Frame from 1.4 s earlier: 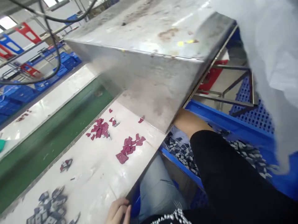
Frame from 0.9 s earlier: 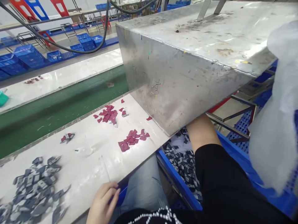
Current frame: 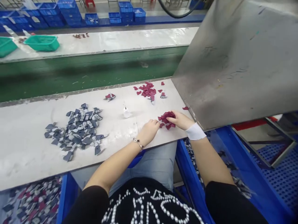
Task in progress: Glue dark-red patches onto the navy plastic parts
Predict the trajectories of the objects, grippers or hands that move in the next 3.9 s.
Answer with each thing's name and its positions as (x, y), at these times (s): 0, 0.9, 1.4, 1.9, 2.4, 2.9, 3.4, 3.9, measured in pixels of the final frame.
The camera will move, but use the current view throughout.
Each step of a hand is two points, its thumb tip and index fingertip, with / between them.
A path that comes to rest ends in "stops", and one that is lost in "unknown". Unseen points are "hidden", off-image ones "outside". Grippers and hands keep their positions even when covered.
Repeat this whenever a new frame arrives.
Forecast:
handful of dark-red patches: (169, 117) (154, 112) stops
navy and grey plastic part: hidden hidden (97, 149) (102, 147) (121, 132) (123, 134) (121, 131) (124, 133)
dark-red patch: hidden (141, 125) (131, 126) (141, 112) hidden hidden hidden hidden
dark-red patch: hidden hidden hidden (146, 130) (149, 130) (141, 126) (147, 97) hidden
left hand: (157, 126)/(160, 127) (139, 124)/(139, 123) (107, 144)/(103, 147) (105, 150)/(106, 150) (122, 139)/(123, 137) (122, 137)/(122, 130) (120, 133)/(122, 129) (128, 132)/(126, 128)
right hand: (166, 119)/(167, 118) (138, 128)/(135, 122) (130, 126)/(129, 126) (140, 111)/(142, 110) (152, 132)/(150, 131) (143, 128)/(142, 129) (152, 101)/(152, 97) (153, 119)/(151, 116)

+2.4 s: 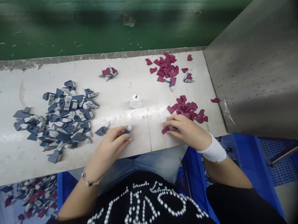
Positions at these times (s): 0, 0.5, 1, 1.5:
navy and grey plastic part: (126, 131) (128, 132) (126, 130) (131, 134)
dark-red patch: (165, 130) (159, 128) (171, 79) hidden
left hand: (127, 140)/(128, 138) (127, 136)/(127, 127) (125, 132)/(127, 126) (137, 134)/(133, 126)
right hand: (167, 131)/(164, 130) (159, 128)/(156, 128) (175, 86)/(175, 79) (170, 113)/(167, 108)

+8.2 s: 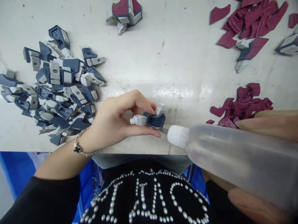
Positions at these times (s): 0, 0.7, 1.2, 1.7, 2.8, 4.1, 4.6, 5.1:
translucent glue bottle: hidden (200, 51) (177, 69) stops
navy and grey plastic part: (154, 119) (144, 143) (138, 151) (143, 127) (147, 111) (151, 121) (142, 127) (164, 183)
dark-red patch: hidden hidden hidden (216, 109) (149, 120) (152, 129) hidden hidden
left hand: (161, 137)/(151, 118) (154, 176)/(134, 140) (149, 187)/(126, 146) (155, 146)/(143, 126) (159, 128)/(150, 115) (161, 138)/(155, 126) (154, 141)/(144, 137) outside/(171, 186)

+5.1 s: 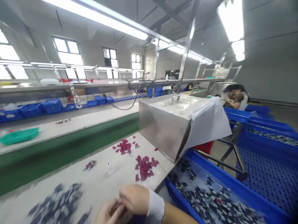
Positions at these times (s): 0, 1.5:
navy and grey plastic part: (119, 202) (97, 171)
left hand: (126, 200)/(127, 209) (101, 172)/(96, 165)
right hand: (121, 202)/(123, 197) (123, 173)/(127, 169)

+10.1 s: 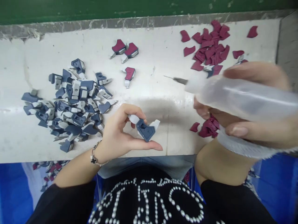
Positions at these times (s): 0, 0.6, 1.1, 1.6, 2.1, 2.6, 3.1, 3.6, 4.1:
translucent glue bottle: hidden (159, 97) (150, 102) stops
navy and grey plastic part: (146, 129) (153, 140) (150, 142) (147, 144) (145, 146) (155, 143) stops
dark-red patch: hidden hidden (206, 107) (196, 109) (181, 151) (191, 134) (246, 51) hidden hidden
dark-red patch: hidden hidden hidden hidden hidden hidden hidden (209, 104) (190, 143)
left hand: (165, 150)/(146, 121) (162, 150)/(150, 132) unknown
right hand: (233, 137)/(220, 78) (150, 104)/(145, 84) (203, 112)/(204, 106) (189, 115)/(189, 112) (183, 154)/(167, 136) (191, 138)/(187, 132) (230, 64)/(229, 57) (211, 105)/(211, 100) (191, 145)/(195, 137)

